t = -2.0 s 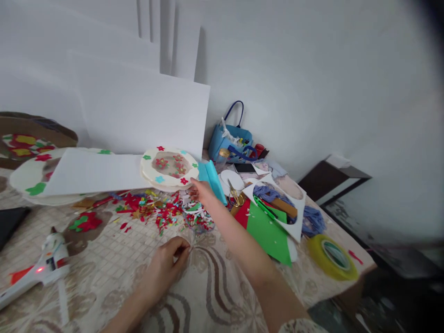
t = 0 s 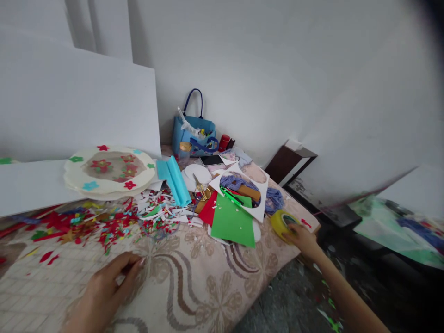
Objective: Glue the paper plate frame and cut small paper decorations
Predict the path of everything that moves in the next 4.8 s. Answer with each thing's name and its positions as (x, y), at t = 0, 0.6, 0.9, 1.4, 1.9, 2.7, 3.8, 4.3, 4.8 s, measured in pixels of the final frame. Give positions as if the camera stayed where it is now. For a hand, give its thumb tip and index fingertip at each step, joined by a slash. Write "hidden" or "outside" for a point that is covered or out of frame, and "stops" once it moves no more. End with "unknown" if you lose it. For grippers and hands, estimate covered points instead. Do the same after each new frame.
yellow tape roll: (284, 225) (250, 228) (226, 244) (180, 254) (156, 261) (112, 300) outside outside (196, 203)
left hand: (144, 267)/(140, 269) (185, 263)/(188, 257) (199, 260)/(201, 238) (170, 262)/(180, 242) (148, 259)/(158, 249) (119, 286)/(139, 261) (124, 313)/(145, 280) outside/(139, 295) (124, 279)/(142, 253)
right hand: (283, 233)/(286, 232) (271, 218)/(261, 214) (252, 227)/(240, 219) (189, 267)/(192, 251) (180, 273)/(174, 261) (195, 264)/(202, 231) (166, 291)/(166, 236) (200, 319)/(174, 278) (216, 214)/(210, 197)

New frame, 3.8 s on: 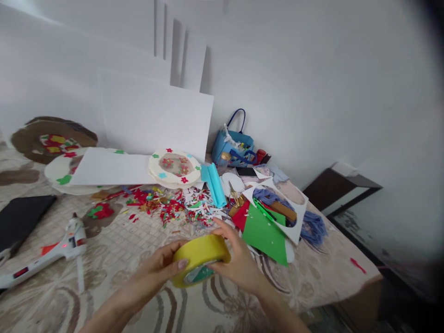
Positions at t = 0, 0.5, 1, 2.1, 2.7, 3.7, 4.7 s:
yellow tape roll: (201, 260) (203, 269) (242, 200) (235, 181) stops
purple yarn strand: hidden hidden hidden hidden hidden (208, 267) (206, 278)
left hand: (190, 260)/(200, 247) (181, 273)/(195, 255) (187, 240)/(196, 228) (202, 247)/(207, 243) (206, 252)/(210, 250) (182, 231)/(185, 233) (215, 234)/(218, 240)
right hand: (211, 263)/(215, 220) (238, 293)/(214, 258) (255, 215)/(249, 200) (236, 191)/(235, 182) (229, 210)/(228, 213) (240, 276)/(233, 267) (224, 311)/(208, 296)

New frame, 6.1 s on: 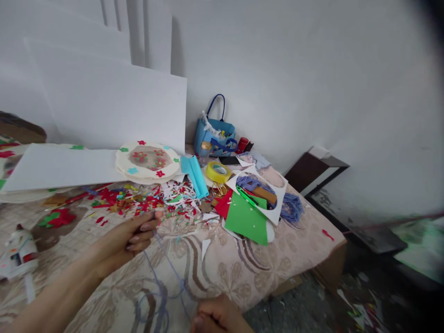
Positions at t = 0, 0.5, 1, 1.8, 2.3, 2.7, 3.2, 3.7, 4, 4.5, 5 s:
purple yarn strand: (173, 273) (165, 276) (158, 280) (172, 296) (166, 300) (186, 321) (185, 318) (185, 322) (189, 329) (183, 332) outside
left hand: (156, 214)/(158, 218) (129, 195)/(127, 196) (104, 194)/(101, 197) (153, 232)/(154, 241) (156, 227)/(153, 235) (184, 259)/(185, 270) (183, 260)/(174, 281) (176, 272)/(179, 281) (177, 282)/(181, 290) (112, 253)/(105, 271) (145, 289)/(144, 310)

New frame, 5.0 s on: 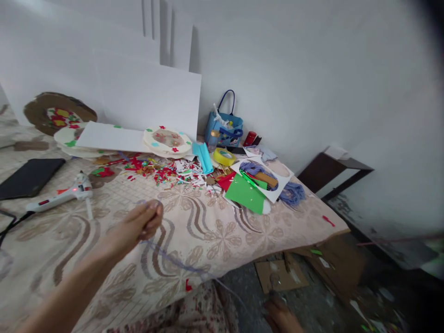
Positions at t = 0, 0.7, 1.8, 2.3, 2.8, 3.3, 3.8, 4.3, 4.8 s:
purple yarn strand: (186, 268) (176, 262) (187, 270) (187, 264) (188, 268) (190, 277) (190, 266) hidden hidden
left hand: (159, 204)/(159, 215) (169, 285)/(186, 277) (186, 293)/(199, 299) (178, 261)/(190, 274) (188, 251)/(195, 256) (192, 257)/(194, 265) (177, 244)/(183, 237) (196, 282)/(209, 273) (197, 281)/(201, 281)
right hand: (262, 308)/(261, 310) (195, 256)/(183, 265) (203, 242)/(184, 248) (198, 247)/(181, 266) (190, 264)/(183, 292) (196, 265)/(180, 294) (197, 277)/(190, 263) (198, 280)/(206, 240) (199, 285)/(205, 240)

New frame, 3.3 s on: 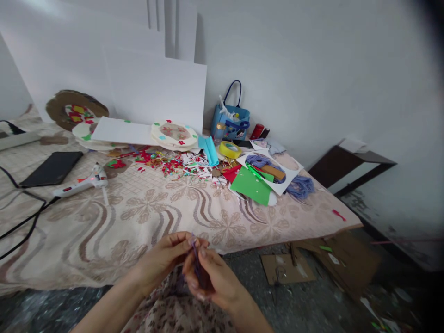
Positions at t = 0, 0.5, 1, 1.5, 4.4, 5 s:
purple yarn strand: (196, 257) (195, 249) hidden hidden (183, 262) (183, 265)
left hand: (197, 240)/(200, 247) (184, 228)/(189, 224) (201, 262)/(213, 255) (202, 261)/(206, 262) (148, 293)/(155, 287) (183, 256)/(186, 259)
right hand: (201, 247)/(186, 272) (202, 257)/(196, 246) (203, 261)/(211, 227) (204, 267)/(210, 226) (184, 266)/(184, 236) (185, 270)/(192, 236)

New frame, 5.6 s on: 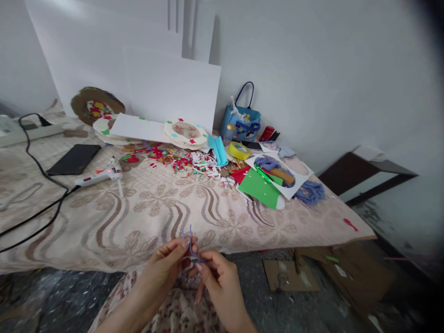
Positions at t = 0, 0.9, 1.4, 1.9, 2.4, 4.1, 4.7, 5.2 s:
purple yarn strand: (194, 257) (195, 259) (197, 263) (186, 258) (188, 217) (166, 221) (162, 220) (197, 238)
left hand: (189, 243)/(195, 243) (201, 254)/(200, 270) (204, 260)/(204, 278) (194, 234)/(195, 246) (158, 182)/(161, 182) (101, 168)/(103, 164) unknown
right hand: (198, 262)/(193, 263) (207, 249)/(199, 252) (201, 250)/(196, 256) (214, 237)/(192, 236) (218, 245)/(211, 254) (286, 306)/(284, 296) (230, 267)/(231, 272) unknown

